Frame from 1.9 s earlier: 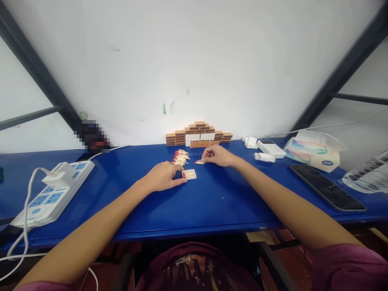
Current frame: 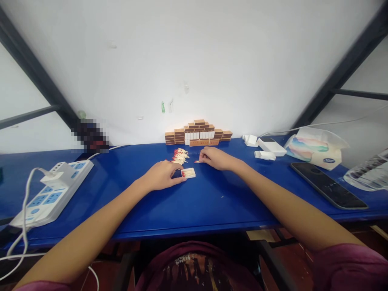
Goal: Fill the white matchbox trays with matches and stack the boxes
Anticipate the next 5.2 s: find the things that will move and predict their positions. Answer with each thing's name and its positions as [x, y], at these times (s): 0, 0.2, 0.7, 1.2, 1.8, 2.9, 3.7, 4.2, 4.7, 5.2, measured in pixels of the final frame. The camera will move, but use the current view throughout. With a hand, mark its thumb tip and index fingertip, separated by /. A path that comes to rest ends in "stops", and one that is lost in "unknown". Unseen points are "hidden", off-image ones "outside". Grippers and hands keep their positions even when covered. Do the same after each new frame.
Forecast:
small bunch of red-tipped matches: [199, 162] [199, 163] [199, 163] [199, 164] [200, 165] [191, 168] [187, 171] hidden hidden hidden
right hand: [201, 160]/[202, 162] [201, 159]/[201, 162] [201, 161]/[203, 163] [199, 164]/[203, 166] [201, 164]/[203, 166] [194, 167]/[197, 170] [190, 173]/[192, 175] [189, 169]/[191, 171] [193, 173]/[196, 174] [194, 172]/[194, 175]

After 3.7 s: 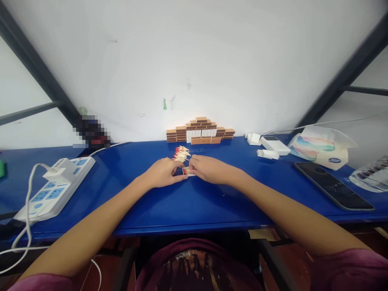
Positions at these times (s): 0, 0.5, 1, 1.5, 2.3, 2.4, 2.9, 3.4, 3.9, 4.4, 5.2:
white matchbox tray: [189, 171] [189, 172] [189, 171] [189, 171] [189, 172] [189, 172] [189, 172] [188, 172] [188, 172] [190, 174] [206, 193]
left hand: [187, 177]/[183, 172] [188, 178]/[184, 172] [188, 178]/[183, 172] [187, 178]/[181, 173] [187, 178]/[182, 172] [187, 178]/[183, 172] [187, 178]/[182, 173] [187, 177]/[181, 173] [187, 177]/[182, 174] [188, 182]/[185, 175] [201, 200]/[198, 191]
right hand: [191, 171]/[193, 173] [191, 167]/[192, 170] [194, 171]/[197, 172] [195, 170]/[195, 173] [197, 169]/[195, 174] [196, 171]/[196, 175] [192, 170]/[194, 172] [191, 172]/[191, 173] [186, 171]/[190, 171] [190, 163]/[191, 164] [177, 167]/[181, 169]

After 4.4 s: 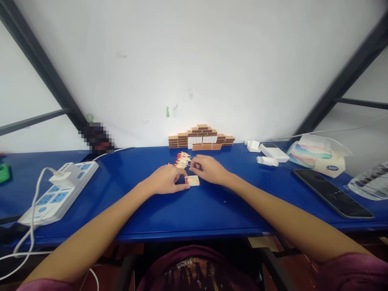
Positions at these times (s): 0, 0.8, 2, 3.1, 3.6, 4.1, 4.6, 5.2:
white matchbox tray: [192, 180] [208, 199] [191, 177] [166, 153] [170, 154] [179, 160] [183, 163] [173, 154]
left hand: [190, 188]/[187, 181] [203, 206]/[200, 197] [191, 184]/[183, 179] [163, 157]/[160, 154] [168, 159]/[165, 154] [176, 166]/[173, 161] [181, 169]/[178, 163] [171, 160]/[168, 153]
right hand: [192, 169]/[194, 170] [180, 173]/[183, 175] [193, 175]/[195, 177] [179, 172]/[180, 175] [173, 174]/[176, 174] [185, 161]/[186, 164] [188, 162]/[189, 164] [184, 173]/[186, 173]

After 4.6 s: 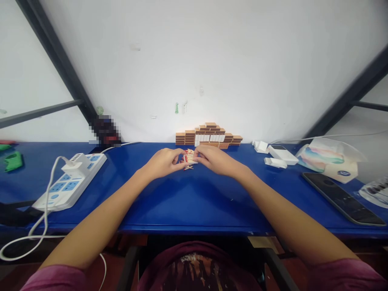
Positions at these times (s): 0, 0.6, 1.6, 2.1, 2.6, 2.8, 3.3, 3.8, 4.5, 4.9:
white matchbox tray: [190, 158] [181, 150] [189, 159] [190, 161] [190, 160] [190, 160] [182, 151] [172, 145] [170, 144] [174, 147]
red-tipped match: hidden hidden hidden hidden hidden hidden hidden hidden [175, 174] [183, 178]
left hand: [189, 164]/[185, 159] [178, 155]/[175, 148] [186, 164]/[184, 158] [189, 164]/[186, 159] [189, 164]/[186, 160] [189, 164]/[187, 159] [179, 156]/[177, 150] [171, 149]/[168, 146] [168, 149]/[165, 144] [172, 152]/[169, 147]
right hand: [195, 158]/[197, 160] [190, 169]/[193, 169] [193, 157]/[195, 159] [193, 157]/[195, 159] [195, 160]/[197, 162] [195, 160]/[197, 163] [192, 157]/[192, 158] [172, 162]/[173, 163] [174, 173]/[180, 173] [187, 180]/[191, 184]

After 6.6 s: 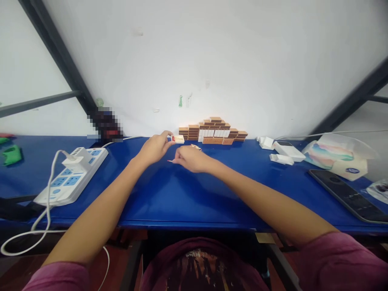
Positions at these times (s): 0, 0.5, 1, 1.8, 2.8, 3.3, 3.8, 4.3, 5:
white matchbox tray: [178, 139] [186, 144] [179, 140] [177, 137] [178, 137] [198, 157] [203, 169] [188, 149] [185, 149]
red-tipped match: [171, 161] [186, 140] hidden hidden hidden hidden hidden hidden hidden
red-tipped match: hidden hidden hidden hidden [178, 161] [205, 145] [202, 166] hidden hidden
left hand: [174, 142]/[173, 137] [183, 147]/[183, 142] [176, 143]/[175, 139] [174, 140]/[173, 136] [174, 140]/[173, 136] [196, 160]/[194, 155] [201, 174]/[197, 168] [185, 155]/[183, 151] [183, 154]/[180, 151]
right hand: [173, 161]/[178, 163] [188, 139]/[188, 142] [179, 161]/[185, 161] [184, 159]/[186, 159] [178, 161]/[181, 161] [210, 145]/[212, 149] [203, 164]/[205, 165] [201, 156]/[200, 158] [194, 162]/[194, 163]

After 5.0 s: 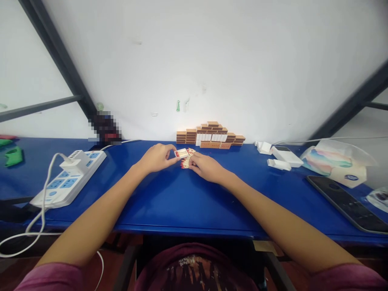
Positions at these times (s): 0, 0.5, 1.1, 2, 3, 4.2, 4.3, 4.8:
white matchbox tray: [182, 153] [182, 154] [183, 154] [194, 169] [196, 173] stops
left hand: [179, 159]/[176, 155] [180, 159]/[177, 155] [181, 160]/[177, 155] [193, 174]/[187, 170] [193, 178]/[188, 173] stops
right hand: [191, 167]/[191, 167] [190, 170]/[190, 169] [191, 171]/[192, 171] [200, 163]/[202, 164] [196, 169]/[199, 171] [197, 169]/[198, 172] [197, 169]/[199, 172] [197, 168]/[202, 172]

